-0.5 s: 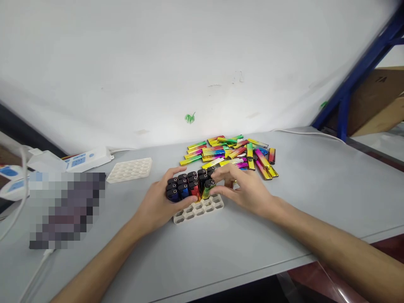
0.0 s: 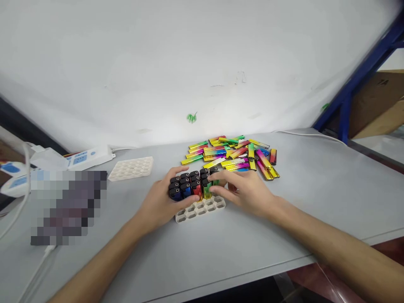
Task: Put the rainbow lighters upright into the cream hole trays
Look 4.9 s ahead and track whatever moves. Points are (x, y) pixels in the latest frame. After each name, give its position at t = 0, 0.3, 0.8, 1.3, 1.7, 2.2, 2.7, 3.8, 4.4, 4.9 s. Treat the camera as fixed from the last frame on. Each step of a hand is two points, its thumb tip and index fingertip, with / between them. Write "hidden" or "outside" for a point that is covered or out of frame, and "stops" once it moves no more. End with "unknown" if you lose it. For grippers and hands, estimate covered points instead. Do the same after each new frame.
green-gold lighter: hidden hidden (236, 137) (234, 153) (231, 178) (235, 175) (236, 173) (219, 185) (214, 189) (212, 186)
left hand: (198, 196)/(189, 171) (198, 196)/(189, 172) (198, 198)/(190, 172) (197, 197)/(190, 172) (197, 195)/(188, 173) (198, 195)/(187, 173) (197, 194)/(187, 173) (194, 198)/(187, 179) (192, 196)/(184, 170) (188, 192)/(182, 174)
right hand: (211, 189)/(210, 183) (234, 150)/(232, 151) (233, 140)/(235, 138) unknown

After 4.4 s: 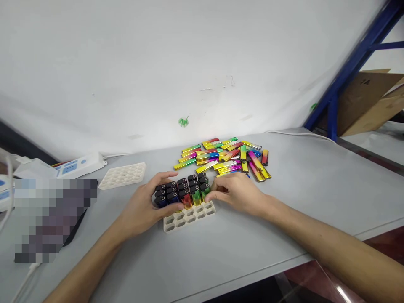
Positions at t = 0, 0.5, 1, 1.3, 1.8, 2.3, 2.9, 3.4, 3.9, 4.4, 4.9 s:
left hand: (183, 202)/(176, 176) (179, 198)/(174, 180) (177, 196)/(172, 179) (177, 196)/(172, 178) (177, 195)/(171, 178) (177, 195)/(171, 178) (178, 194)/(172, 178) (178, 195)/(172, 179) (122, 163)/(118, 154) (132, 163)/(130, 162) (177, 197)/(172, 179)
right hand: (203, 194)/(217, 197) (235, 163)/(226, 165) (241, 159)/(236, 163) (234, 173)/(230, 179) (253, 155)/(239, 150) (261, 152)/(254, 153) (232, 154)/(229, 151) (199, 173)/(198, 158) (213, 159)/(204, 151) (250, 146)/(242, 145) (270, 137)/(263, 135)

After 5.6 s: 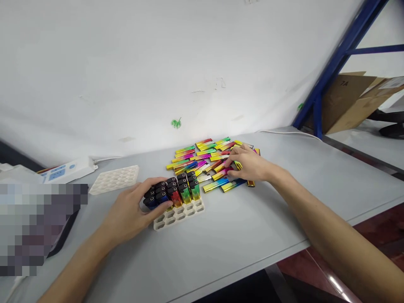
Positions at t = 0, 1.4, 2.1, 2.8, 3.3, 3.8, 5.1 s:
magenta-gold lighter: (222, 166) (213, 172) (214, 188) (203, 201) (161, 221) hidden (151, 218)
left hand: (169, 199)/(165, 182) (164, 215)/(156, 185) (161, 209)/(157, 187) (165, 215)/(160, 193) (155, 226)/(162, 201) (165, 221)/(162, 207) (166, 221)/(163, 189)
right hand: (226, 174)/(225, 170) (206, 166)/(210, 179) (206, 169)/(218, 199) (191, 200)/(196, 217) (162, 225)/(165, 221) unknown

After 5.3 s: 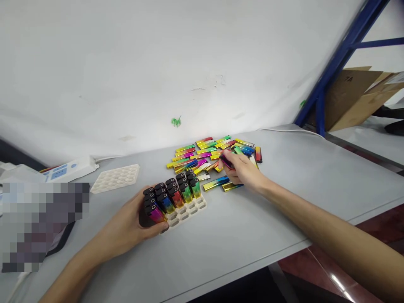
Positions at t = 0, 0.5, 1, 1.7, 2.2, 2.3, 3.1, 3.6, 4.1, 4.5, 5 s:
magenta-gold lighter: (227, 162) (229, 158) (244, 155) (240, 157) (179, 209) (172, 211) (156, 212) stops
left hand: (167, 219)/(164, 190) (167, 219)/(165, 193) (164, 222)/(163, 191) (164, 225)/(162, 191) (168, 222)/(163, 184) (168, 224)/(163, 184) (168, 217)/(163, 199) (163, 215)/(157, 196) stops
right hand: (222, 149)/(222, 168) (222, 150)/(228, 163) (239, 144)/(246, 163) (236, 144)/(240, 165) (174, 216)/(183, 207) (170, 219)/(175, 210) (194, 188)/(219, 193) (254, 135)/(254, 144) (249, 141)/(248, 147) (246, 152)/(238, 156) (267, 136)/(256, 136)

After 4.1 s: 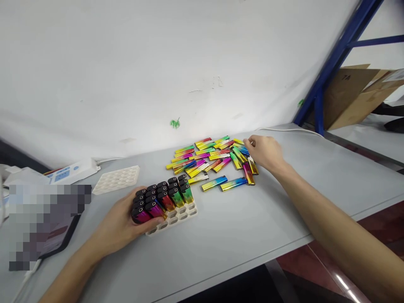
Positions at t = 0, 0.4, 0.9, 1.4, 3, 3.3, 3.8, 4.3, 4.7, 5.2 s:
silver-gold lighter: (252, 165) (252, 165) (252, 165) (252, 165) (221, 161) (222, 161) (221, 162) (221, 164) (204, 175) (172, 209)
left hand: (163, 215)/(157, 198) (163, 215)/(155, 196) (162, 217)/(154, 197) (161, 216)/(154, 197) (162, 216)/(155, 196) (161, 217)/(155, 198) (162, 216)/(156, 197) (163, 216)/(156, 196) (166, 216)/(157, 200) (170, 219)/(162, 201)
right hand: (247, 141)/(246, 146) (244, 152)/(237, 156) (265, 135)/(254, 136) (255, 146)/(254, 148) (214, 152)/(219, 169) (216, 149)/(232, 168) (215, 151)/(229, 169) (216, 154)/(228, 171) (203, 175)/(217, 180) (177, 212)/(185, 211)

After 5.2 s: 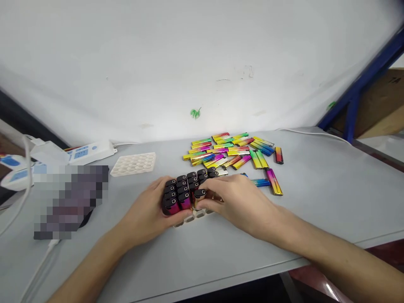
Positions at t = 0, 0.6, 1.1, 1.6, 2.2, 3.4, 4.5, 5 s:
silver-gold lighter: (220, 173) (220, 173) (217, 173) (235, 156) (243, 151) (244, 151) (206, 195) (199, 196)
left hand: (189, 210)/(180, 191) (188, 209)/(181, 189) (181, 207)/(174, 190) (180, 206)/(173, 190) (180, 207)/(172, 191) (181, 206)/(174, 190) (182, 208)/(178, 183) (182, 208)/(179, 182)
right hand: (199, 203)/(207, 203) (213, 158)/(231, 176) (222, 173)/(223, 175) (239, 134)/(237, 149) (236, 138)/(231, 146) (241, 139)/(251, 160) (204, 203)/(208, 195) (197, 202)/(199, 191)

